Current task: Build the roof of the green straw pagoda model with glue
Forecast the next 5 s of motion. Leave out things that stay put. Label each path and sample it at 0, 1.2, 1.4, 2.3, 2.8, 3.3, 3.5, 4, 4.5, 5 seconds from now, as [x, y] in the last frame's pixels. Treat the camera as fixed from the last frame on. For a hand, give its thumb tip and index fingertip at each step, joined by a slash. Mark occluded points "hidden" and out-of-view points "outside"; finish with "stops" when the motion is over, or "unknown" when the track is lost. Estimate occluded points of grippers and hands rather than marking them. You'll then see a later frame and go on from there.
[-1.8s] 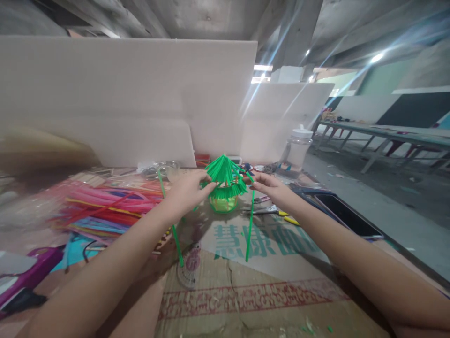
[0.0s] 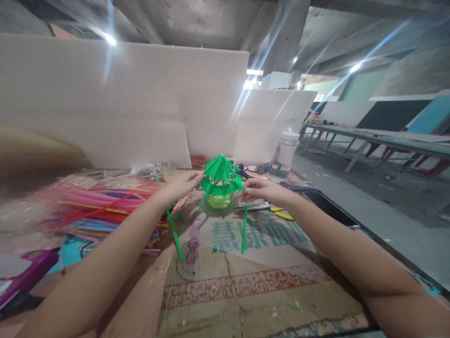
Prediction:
long green straw: [245, 220] [245, 220] [245, 220] [245, 220] [245, 220] [245, 220] [242, 219] [234, 203] [248, 217] [248, 217]
left hand: [207, 175]/[209, 181] [228, 162]/[229, 161] [228, 163]/[230, 162] [224, 161]/[228, 162] [220, 163]/[222, 155] [216, 162]/[218, 155] [214, 160]/[216, 156] [213, 159]/[216, 155] [218, 161]/[217, 159] [222, 168]/[224, 162]
right hand: [244, 191]/[249, 191] [230, 185]/[233, 191] [230, 185]/[233, 191] [231, 188]/[233, 195] [252, 179]/[252, 183] [248, 212]/[241, 212] [244, 198]/[242, 201] [241, 203]/[241, 206] [241, 212]/[242, 213] [246, 198]/[245, 201]

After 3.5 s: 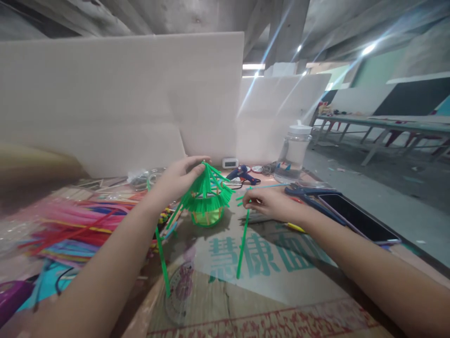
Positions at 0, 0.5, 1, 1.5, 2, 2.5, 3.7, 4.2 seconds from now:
green straw pagoda model: [207, 195] [208, 194] [212, 195] [216, 198] [211, 196] [209, 195] [212, 210] [212, 198]
long green straw: [243, 240] [232, 219] [250, 239] stops
left hand: [207, 166]/[211, 160] [205, 165]/[210, 159] [211, 167]/[211, 164] [215, 176]/[219, 167] [210, 167]/[211, 165] [207, 169]/[208, 164] [224, 176]/[226, 171] [211, 167]/[214, 165]
right hand: [247, 208]/[244, 211] [243, 215]/[243, 219] [243, 227]/[244, 228] [249, 209]/[248, 213] [249, 209]/[249, 213] [249, 208]/[250, 214] [253, 199]/[256, 205] [260, 193]/[259, 195]

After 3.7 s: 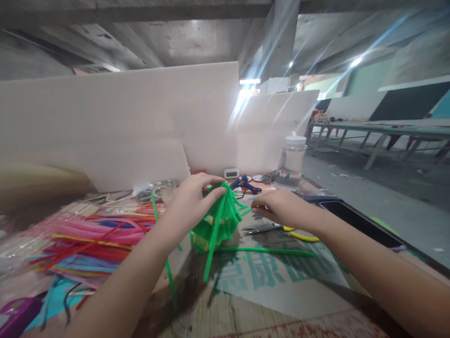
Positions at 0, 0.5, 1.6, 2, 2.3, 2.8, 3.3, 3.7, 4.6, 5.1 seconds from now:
green straw pagoda model: [215, 221] [215, 209] [211, 207] [212, 206] [212, 206] [213, 209] [216, 209] stops
blue hot glue gun: [244, 184] [244, 184] [244, 184] [243, 184] [247, 181] [267, 163] [258, 187] stops
left hand: [225, 188]/[227, 183] [213, 179]/[215, 177] [209, 182]/[212, 177] [210, 182]/[213, 177] [209, 183]/[213, 177] [211, 184]/[212, 179] [215, 185]/[216, 180] [216, 186]/[217, 181] stops
right hand: [254, 209]/[258, 214] [261, 202]/[261, 204] [259, 192]/[260, 192] [242, 190]/[244, 186] [247, 187]/[249, 185] [257, 173]/[258, 176] [244, 198]/[249, 196] stops

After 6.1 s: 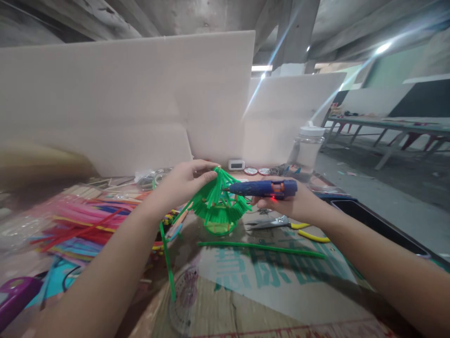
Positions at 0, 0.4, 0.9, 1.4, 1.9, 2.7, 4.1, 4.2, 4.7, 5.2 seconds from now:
blue hot glue gun: [266, 190] [263, 191] [264, 192] [264, 192] [265, 191] [269, 186] [277, 175] [276, 176] [281, 172] [283, 168]
right hand: [252, 204]/[251, 195] [251, 208]/[249, 195] [251, 207]/[260, 201] [250, 208]/[252, 195] [251, 206]/[253, 191] [254, 200]/[261, 190] [259, 186]/[261, 188] [259, 187]/[260, 187] [265, 180]/[263, 189] [268, 175]/[266, 185]

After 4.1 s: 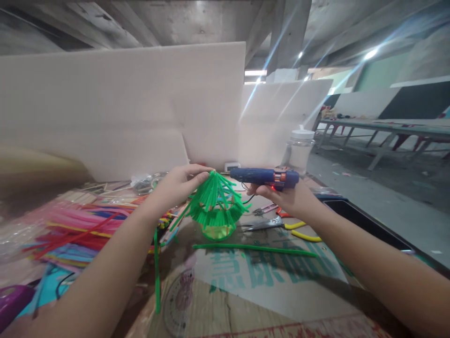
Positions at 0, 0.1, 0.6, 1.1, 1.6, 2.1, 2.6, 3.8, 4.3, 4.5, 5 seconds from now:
left hand: [212, 175]/[216, 173] [211, 174]/[215, 173] [215, 179]/[214, 174] [209, 170]/[212, 171] [208, 169]/[208, 168] [215, 183]/[219, 172] [215, 185]/[219, 174] stops
right hand: [250, 188]/[253, 190] [250, 189]/[252, 189] [255, 183]/[254, 191] [258, 178]/[258, 187] [258, 178]/[257, 187] [257, 180]/[255, 189] [253, 192]/[256, 187] [252, 198]/[251, 190] [252, 197]/[250, 187] [252, 197]/[249, 186] [252, 193]/[251, 185]

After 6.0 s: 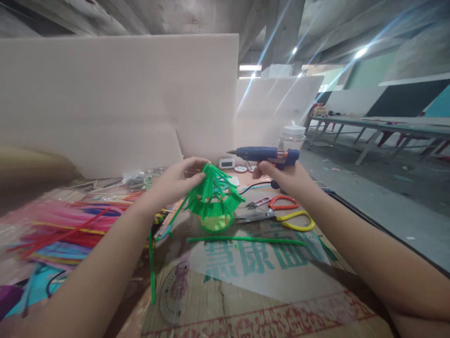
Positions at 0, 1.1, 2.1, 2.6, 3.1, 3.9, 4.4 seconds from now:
blue hot glue gun: [271, 157] [270, 154] [259, 173] [257, 179] [254, 183] stops
right hand: [255, 163]/[257, 175] [258, 157]/[258, 169] [245, 186]/[248, 184] [243, 193]/[240, 181] [245, 198]/[237, 183] [244, 198]/[237, 185] [244, 196]/[241, 186]

